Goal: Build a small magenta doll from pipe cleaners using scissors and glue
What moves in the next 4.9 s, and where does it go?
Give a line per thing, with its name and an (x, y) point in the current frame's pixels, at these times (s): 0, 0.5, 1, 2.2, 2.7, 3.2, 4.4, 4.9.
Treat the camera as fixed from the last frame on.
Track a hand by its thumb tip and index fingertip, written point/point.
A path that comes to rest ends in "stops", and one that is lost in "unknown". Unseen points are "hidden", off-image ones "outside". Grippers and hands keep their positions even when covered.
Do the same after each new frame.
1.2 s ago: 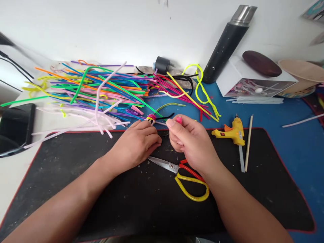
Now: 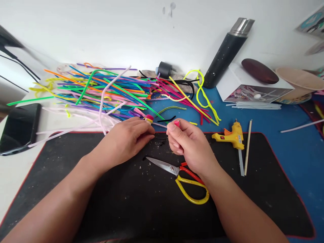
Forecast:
pink lighter: (177, 124) (170, 129) (169, 130) (169, 129) (170, 131) stops
left hand: (152, 134)/(153, 136) (150, 136)/(153, 139) (140, 155)/(141, 159) (154, 135)/(150, 139) (157, 133)/(151, 136) (158, 131)/(151, 135) (158, 135)/(154, 135) (156, 134)/(153, 139)
right hand: (165, 121)/(173, 136) (158, 129)/(164, 139) (156, 129)/(162, 139) (155, 130)/(162, 138) (155, 134)/(159, 138) (155, 137)/(158, 136) (158, 134)/(160, 138) (158, 135)/(159, 139)

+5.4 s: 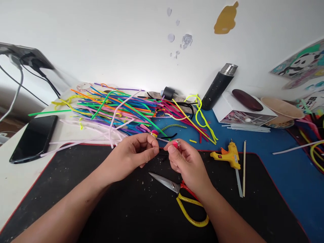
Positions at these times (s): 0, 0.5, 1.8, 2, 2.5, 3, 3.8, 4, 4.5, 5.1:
pink lighter: (176, 144) (173, 148) (165, 157) (165, 157) (167, 154) (165, 155) (177, 143) (183, 142) (183, 141) (189, 139)
left hand: (162, 149)/(156, 152) (161, 142)/(155, 147) (165, 152)/(159, 155) (165, 152)/(159, 156) (162, 154)/(159, 157) (163, 153)/(159, 157) (163, 149)/(156, 152) (162, 149)/(156, 153) (162, 151)/(158, 155) (163, 152)/(159, 155)
right hand: (169, 143)/(167, 152) (167, 146)/(172, 165) (156, 160)/(166, 170) (156, 160)/(165, 170) (160, 157)/(171, 167) (157, 159)/(168, 168) (170, 142)/(173, 155) (174, 139)/(176, 150) (180, 142)/(178, 140) (170, 145)/(169, 149)

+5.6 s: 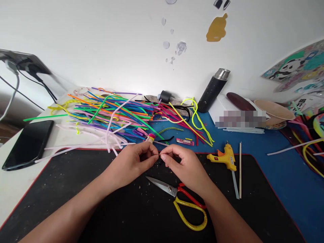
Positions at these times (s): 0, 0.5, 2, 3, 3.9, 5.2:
left hand: (158, 157)/(156, 160) (159, 158)/(157, 161) (160, 158)/(158, 159) (162, 162)/(158, 163) (164, 155)/(161, 161) (159, 147)/(158, 143)
right hand: (163, 155)/(159, 157) (162, 158)/(159, 161) (164, 153)/(164, 157) stops

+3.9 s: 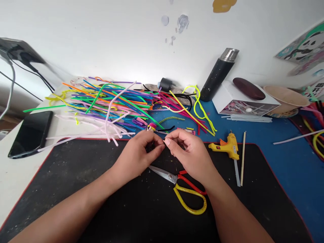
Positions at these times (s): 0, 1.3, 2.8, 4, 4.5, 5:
left hand: (163, 144)/(161, 149) (157, 135)/(157, 131) (163, 142)/(159, 140) (165, 147)/(161, 140) (166, 148)/(162, 140) (162, 141)/(157, 137)

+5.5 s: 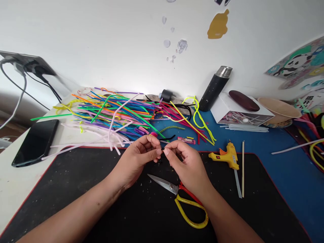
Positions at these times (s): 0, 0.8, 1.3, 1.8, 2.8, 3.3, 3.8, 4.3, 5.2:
short black pipe cleaner piece: (162, 150) (162, 149) (162, 149) (162, 148) (161, 147) (161, 147) (162, 148) (162, 148) (162, 141)
right hand: (164, 149)/(164, 154) (164, 149)/(164, 154) (164, 148)/(165, 155) (163, 147)/(166, 154) (163, 146)/(161, 152) (163, 148)/(163, 154) (163, 149)/(164, 154) (163, 149)/(165, 154) (167, 142)/(170, 148)

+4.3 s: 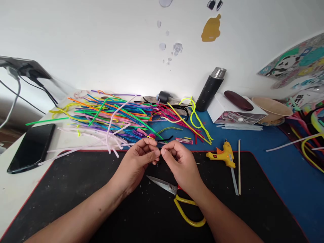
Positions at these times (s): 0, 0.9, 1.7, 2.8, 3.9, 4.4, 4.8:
short black pipe cleaner piece: (160, 149) (160, 142) (153, 145) (155, 146) stops
left hand: (163, 151)/(156, 145) (160, 148)/(154, 142) (155, 147)/(150, 141) (158, 149)/(152, 143) (159, 151)/(154, 143) stops
right hand: (161, 150)/(163, 155) (164, 143)/(168, 149) (172, 164)/(172, 168) (214, 164)/(210, 153) (208, 167)/(207, 159) (214, 160)/(210, 159) (212, 164)/(209, 161)

